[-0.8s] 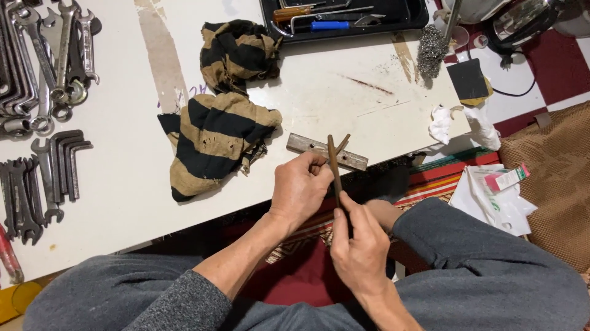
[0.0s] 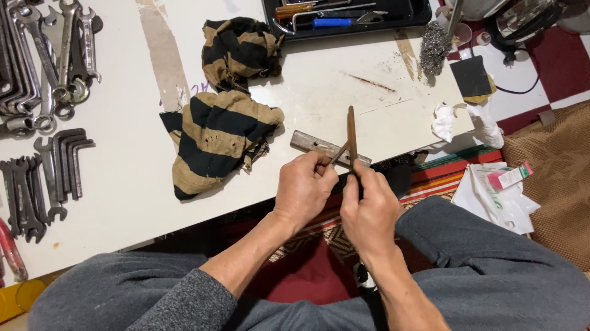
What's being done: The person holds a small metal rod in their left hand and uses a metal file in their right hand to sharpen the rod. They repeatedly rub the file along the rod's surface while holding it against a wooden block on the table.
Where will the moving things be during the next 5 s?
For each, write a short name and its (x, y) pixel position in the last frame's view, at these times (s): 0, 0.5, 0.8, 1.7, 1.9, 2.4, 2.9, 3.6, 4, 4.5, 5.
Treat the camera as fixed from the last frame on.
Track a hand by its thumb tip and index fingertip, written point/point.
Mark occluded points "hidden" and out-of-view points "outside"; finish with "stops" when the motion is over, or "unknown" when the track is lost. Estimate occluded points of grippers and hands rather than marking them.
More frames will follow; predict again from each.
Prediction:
rusty metal file: (352, 144) (353, 148) (344, 159) (345, 157) (341, 162) (341, 153) (342, 152) (344, 148) (348, 145) (350, 146) (345, 154)
right hand: (353, 176)/(352, 162) (354, 183)/(357, 165) (348, 200)/(351, 183) (346, 191)/(344, 182) (339, 199)/(338, 188) (341, 188)/(340, 178) (342, 189)/(342, 178) (344, 184)/(343, 174) (347, 177)/(348, 167) (351, 182)/(350, 170) (344, 189)/(342, 179)

